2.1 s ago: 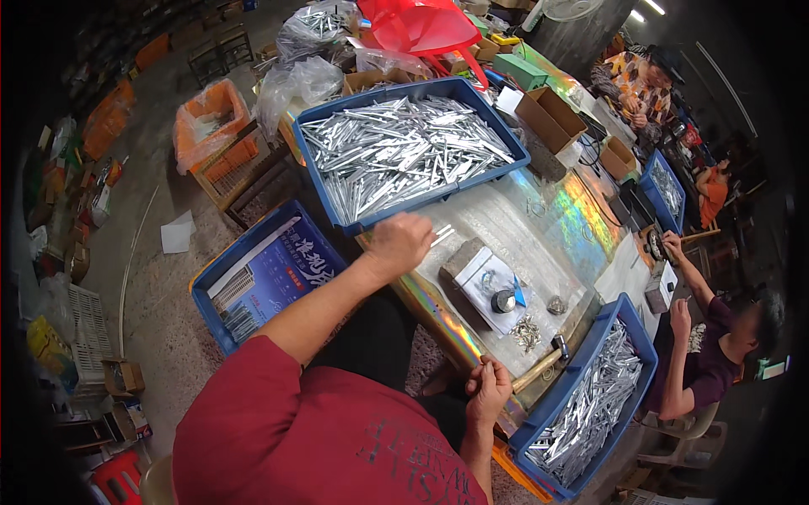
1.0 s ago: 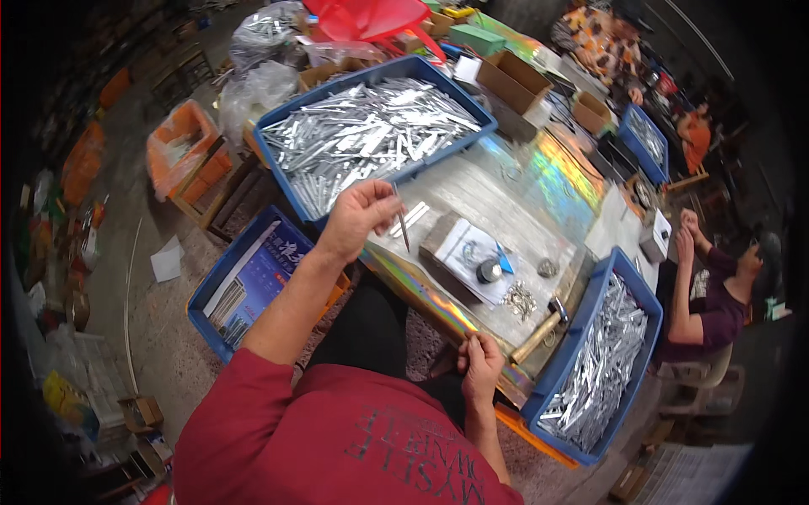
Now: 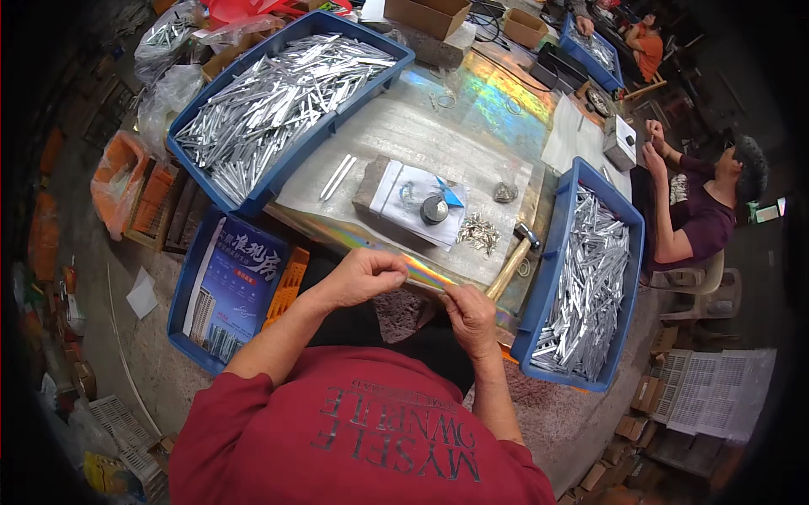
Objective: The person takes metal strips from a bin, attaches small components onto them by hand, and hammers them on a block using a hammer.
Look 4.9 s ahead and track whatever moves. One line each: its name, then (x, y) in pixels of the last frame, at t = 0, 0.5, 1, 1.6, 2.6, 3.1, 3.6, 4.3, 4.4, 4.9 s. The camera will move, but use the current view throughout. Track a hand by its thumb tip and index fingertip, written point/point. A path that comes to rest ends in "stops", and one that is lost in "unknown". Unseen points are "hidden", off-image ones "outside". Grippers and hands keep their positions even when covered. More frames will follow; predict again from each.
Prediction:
thin silver metal strip: (426, 284) (412, 290) (414, 281) (415, 274) (433, 262) (418, 252) (406, 248) (405, 251) (409, 258) (405, 245)
left hand: (404, 274)/(406, 278) (399, 306)/(404, 302) (404, 301)/(409, 296) (411, 293)/(414, 294) (431, 281)/(431, 284) (425, 270)/(426, 275) (416, 257)/(417, 260) (419, 264)/(422, 262) (423, 271)/(426, 266) (422, 261)/(426, 259)
right hand: (447, 295)/(450, 287) (487, 265)/(490, 261) (492, 259)/(490, 258) (498, 258)/(494, 255) (441, 280)/(438, 283) (437, 280)/(432, 288) (436, 278)/(428, 286) (438, 276)/(430, 284) stops

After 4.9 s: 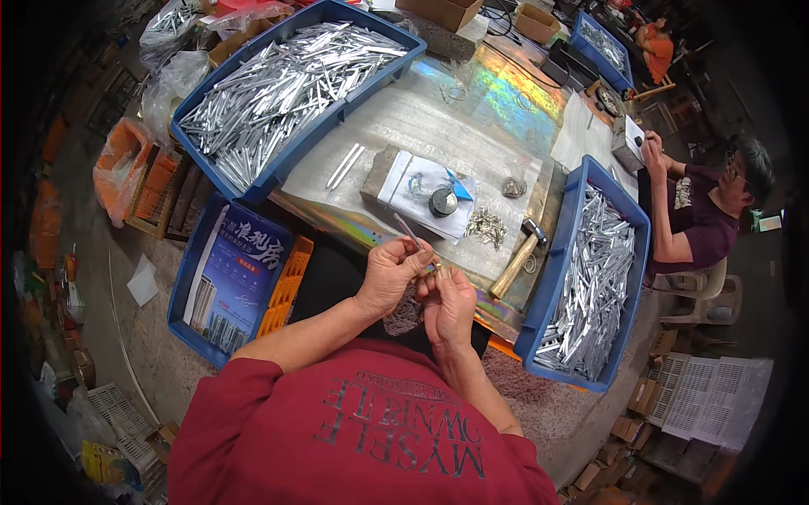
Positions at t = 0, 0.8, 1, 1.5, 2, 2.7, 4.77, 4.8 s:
wooden-handled hammer: (518, 258) (518, 258) (518, 258) (518, 258) (518, 258) (518, 258) (499, 228) (502, 227)
thin silver metal strip: (412, 237) (414, 230) (412, 186) (441, 176) (455, 186) (454, 197) (464, 219) (465, 217)
left hand: (429, 253)/(434, 252) (429, 241)/(432, 244) (429, 202)/(433, 204) (449, 189)/(449, 189) (457, 200)/(455, 192) (457, 203)/(457, 199) (462, 212)/(460, 203) (462, 211)/(459, 203)
right hand: (447, 266)/(438, 272) (443, 261)/(437, 265) (452, 266)/(443, 264) (453, 279)/(443, 280) (482, 247)/(477, 242) (460, 220)/(467, 204) (515, 264)/(523, 233) (509, 265)/(515, 234)

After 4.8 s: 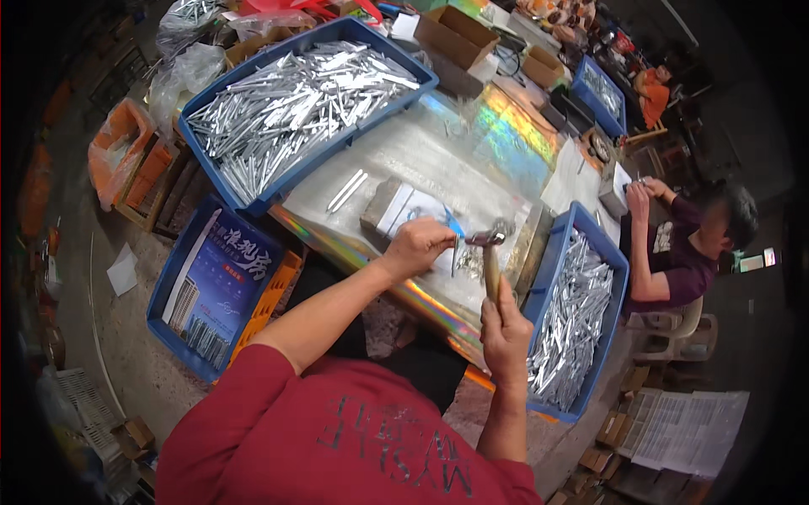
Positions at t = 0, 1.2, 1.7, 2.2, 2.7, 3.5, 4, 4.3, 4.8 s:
wooden-handled hammer: (490, 268) (505, 290) stops
thin silver metal strip: (455, 255) (437, 294) (435, 301) (432, 309) (391, 253) (340, 184) (335, 188) stops
left hand: (453, 249)/(451, 241) (428, 290)/(426, 291) (421, 308)/(420, 301) (427, 312)/(421, 305) (389, 273)/(384, 270) (332, 196)/(324, 194) (270, 164)/(261, 165) (264, 172)/(261, 173) (333, 201)/(337, 179)
right hand: (493, 303)/(502, 275) (432, 315)/(448, 293) (417, 310)/(426, 302) (444, 303)/(443, 304) (436, 283)/(450, 265) (426, 239)/(453, 210) (428, 232)/(463, 207) (428, 235)/(468, 213) (438, 298)/(447, 288)

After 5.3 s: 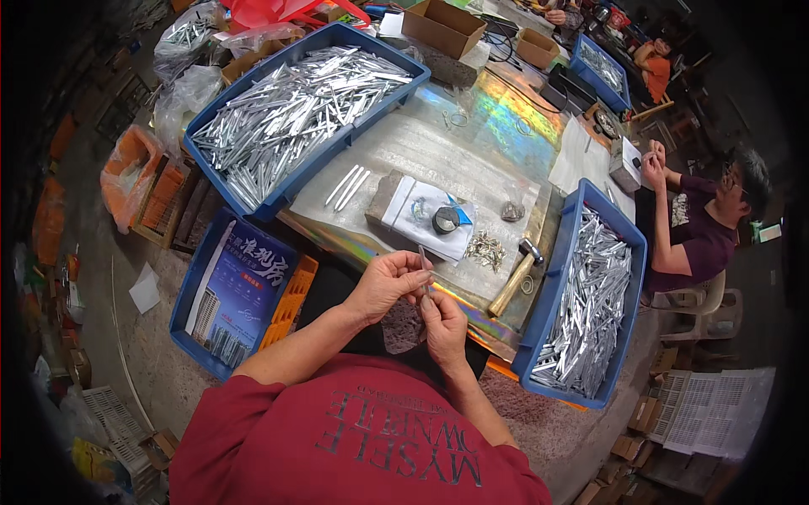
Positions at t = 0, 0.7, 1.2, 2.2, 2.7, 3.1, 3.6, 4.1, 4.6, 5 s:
thin silver metal strip: (423, 268) (432, 304) (423, 299) (427, 301) (428, 299) (424, 284) (416, 250) (419, 256) stops
left hand: (427, 272)/(431, 267) (415, 301)/(416, 296) (410, 310)/(410, 305) (414, 314)/(415, 310) (416, 313)/(416, 310) (417, 302)/(420, 301) (425, 268)/(428, 268) (429, 271)/(432, 271) stops
right hand: (424, 299)/(421, 298) (459, 295)/(459, 300) (490, 270)/(493, 268) (498, 274)/(500, 274) (491, 272)/(494, 273) (497, 266)/(500, 268) (446, 293)/(448, 279) (439, 293)/(449, 276) stops

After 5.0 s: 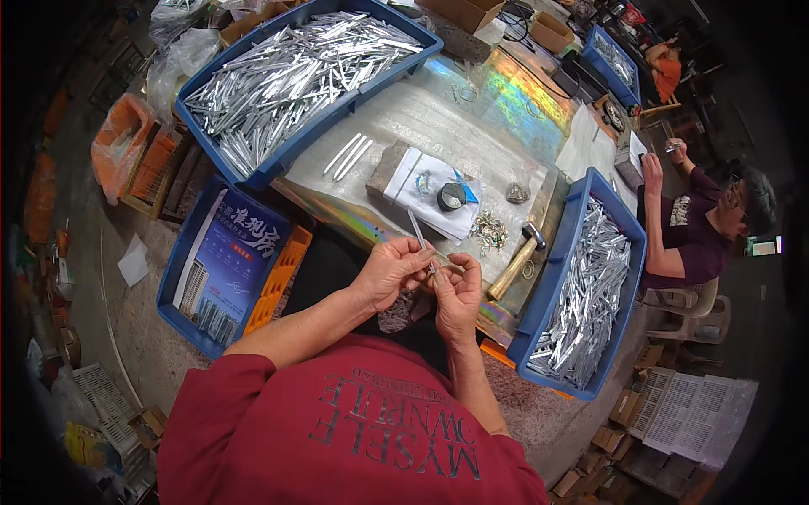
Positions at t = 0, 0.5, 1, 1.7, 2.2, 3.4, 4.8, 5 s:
wooden-handled hammer: (517, 260) (517, 260) (517, 260) (517, 260) (517, 260) (531, 236) (529, 246) (527, 253)
thin silver metal strip: (420, 236) (421, 222) (439, 162) (452, 172) (460, 188) (460, 209) stops
left hand: (429, 249)/(431, 253) (434, 243)/(435, 245) (450, 180)/(451, 179) (456, 188)/(455, 182) (459, 197)/(459, 189) stops
right hand: (439, 270)/(451, 255) (448, 260)/(463, 246) (454, 272)/(459, 258) (460, 272)/(462, 258) (467, 175)/(472, 165) (510, 267)/(522, 249) (523, 258)/(535, 239) (524, 260)/(530, 247)

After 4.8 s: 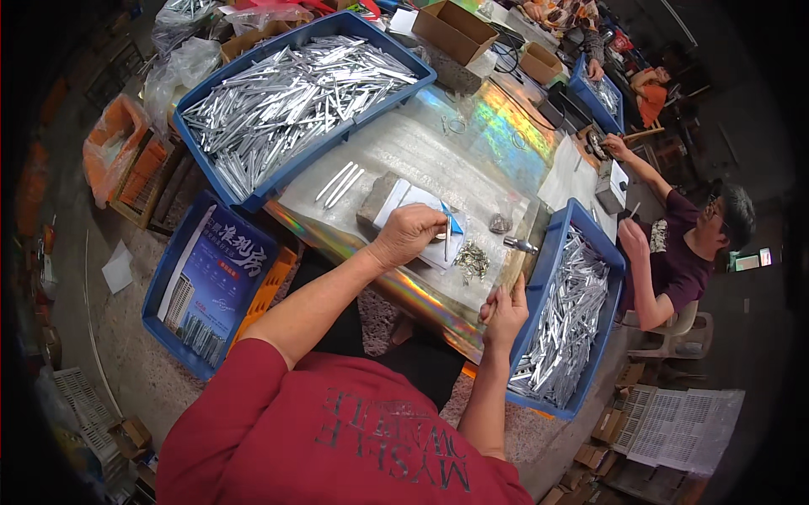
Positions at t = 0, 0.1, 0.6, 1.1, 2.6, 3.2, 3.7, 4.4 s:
thin silver metal strip: (447, 237) (446, 239) (439, 234) (433, 279) (327, 177) stops
thin silver metal strip: hidden hidden hidden hidden hidden (352, 227) (402, 277) (413, 289)
left hand: (444, 228)/(445, 221) (444, 226)/(445, 219) (435, 230)/(433, 226) (424, 286)/(422, 279) (261, 161)/(255, 159) (347, 202)/(350, 184) (400, 263)/(403, 257) (404, 282)/(407, 279)
right hand: (504, 286)/(516, 268) (505, 287)/(511, 274) (492, 295)/(509, 287) (434, 288)/(440, 280) (432, 295)/(424, 290) (417, 298)/(410, 293) (417, 300)/(404, 305) (430, 302)/(425, 302)

